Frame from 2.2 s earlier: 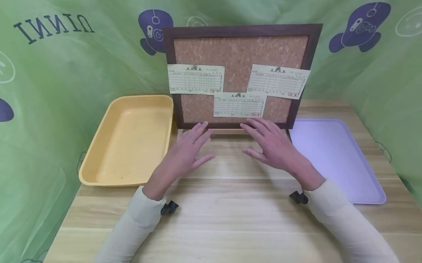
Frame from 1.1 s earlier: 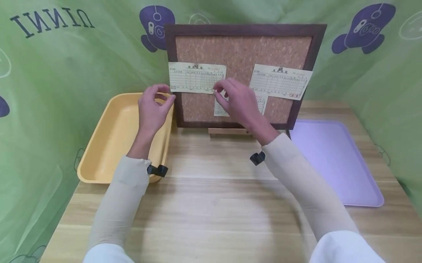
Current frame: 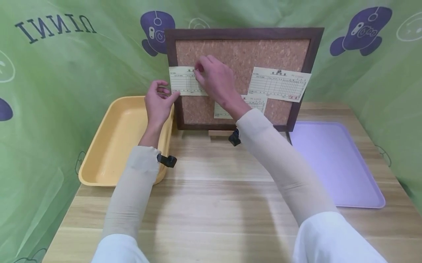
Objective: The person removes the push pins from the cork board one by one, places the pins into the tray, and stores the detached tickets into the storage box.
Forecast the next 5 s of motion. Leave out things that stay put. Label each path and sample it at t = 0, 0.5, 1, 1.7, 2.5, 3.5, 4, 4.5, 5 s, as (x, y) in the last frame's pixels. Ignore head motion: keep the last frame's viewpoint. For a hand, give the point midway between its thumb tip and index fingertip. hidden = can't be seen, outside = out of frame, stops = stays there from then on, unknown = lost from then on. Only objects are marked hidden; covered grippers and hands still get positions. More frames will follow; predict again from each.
pale yellow paper ticket: (195, 82) (195, 82) (195, 81) (194, 81) (194, 82) (188, 95) (172, 107) (152, 112) (142, 118)
small metal push pin: (196, 69) (195, 68) (194, 68) (194, 69) (194, 69) (216, 86) (261, 117) (301, 139) (318, 152)
left hand: (172, 87) (173, 87) (173, 90) (173, 91) (173, 92) (162, 105) (144, 116) (122, 123) (113, 128)
right hand: (196, 68) (196, 67) (195, 67) (196, 68) (196, 70) (218, 87) (264, 117) (303, 140) (319, 154)

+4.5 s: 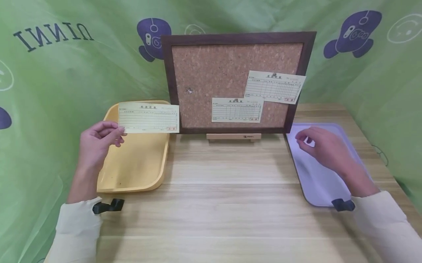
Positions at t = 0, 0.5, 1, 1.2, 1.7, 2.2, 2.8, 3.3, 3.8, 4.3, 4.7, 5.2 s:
pale yellow paper ticket: (149, 118) (139, 124) (146, 134) (148, 137) (150, 145) stops
small metal push pin: (297, 140) (315, 153) (315, 159) (314, 159) stops
left hand: (120, 129) (111, 133) (118, 136) (121, 139) (127, 149) (126, 150) (133, 140) (162, 135) (190, 134) (206, 131) (212, 123) (214, 121)
right hand: (300, 141) (316, 155) (318, 161) (317, 162) (317, 164) (317, 164) (312, 154) (294, 140) (277, 126) (258, 112) (246, 104) (241, 101)

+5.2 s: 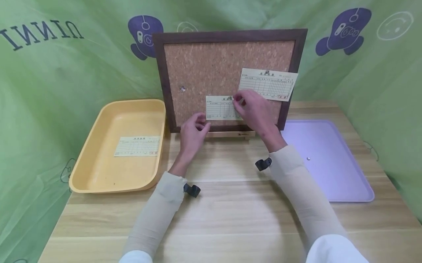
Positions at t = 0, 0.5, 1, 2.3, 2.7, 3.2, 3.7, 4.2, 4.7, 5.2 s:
left hand: (208, 119) (208, 119) (209, 119) (214, 116) (214, 110) (213, 105) stops

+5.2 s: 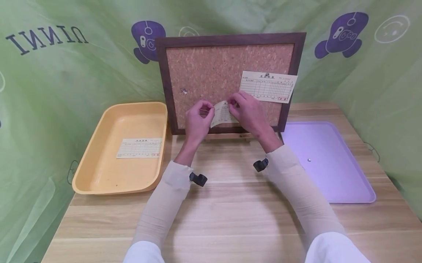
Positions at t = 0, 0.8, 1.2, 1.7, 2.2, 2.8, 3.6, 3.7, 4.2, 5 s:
pale yellow paper ticket: (230, 114) (231, 120) (231, 124) (215, 135) (180, 139) (150, 139) (146, 150) (143, 152) (143, 161) (145, 162)
small metal push pin: (229, 103) (231, 108) (234, 114) (252, 127) (280, 132) (299, 143) (297, 152) (297, 152) (296, 155) (296, 156)
left hand: (213, 107) (212, 112) (211, 116) (190, 125) (150, 127) (119, 134) (115, 146) (114, 147) (120, 154) (126, 153)
right hand: (230, 102) (233, 107) (234, 114) (254, 127) (284, 133) (302, 145) (300, 153) (300, 154) (300, 157) (298, 158)

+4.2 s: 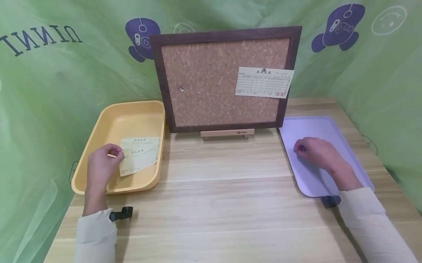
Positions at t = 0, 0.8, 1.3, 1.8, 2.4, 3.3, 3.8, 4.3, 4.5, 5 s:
left hand: (119, 154) (125, 152) (128, 146) (159, 140) (196, 130) (230, 105) (237, 95) (237, 91) (238, 90) (239, 86)
right hand: (299, 152) (297, 153) (296, 146) (294, 135) (278, 110) (270, 73) (267, 67) stops

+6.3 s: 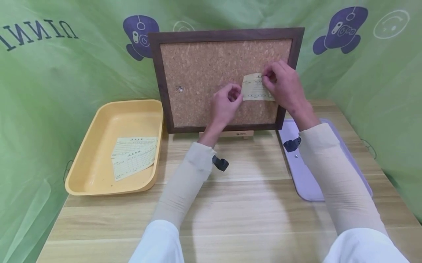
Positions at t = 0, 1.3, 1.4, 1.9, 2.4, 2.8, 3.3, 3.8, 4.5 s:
pale yellow paper ticket: (264, 88) (254, 111) (255, 110) (243, 116) (216, 124) (185, 124) (149, 126) (132, 133) (127, 142)
small metal push pin: (263, 76) (263, 103) (263, 106) (269, 119) (280, 130) (291, 139) (304, 146) (315, 150) (318, 156)
left hand: (242, 92) (234, 107) (232, 108) (220, 113) (191, 124) (158, 127) (118, 132) (103, 138) (101, 148)
right hand: (267, 73) (267, 104) (266, 107) (272, 119) (283, 132) (294, 141) (307, 149) (319, 153) (322, 158)

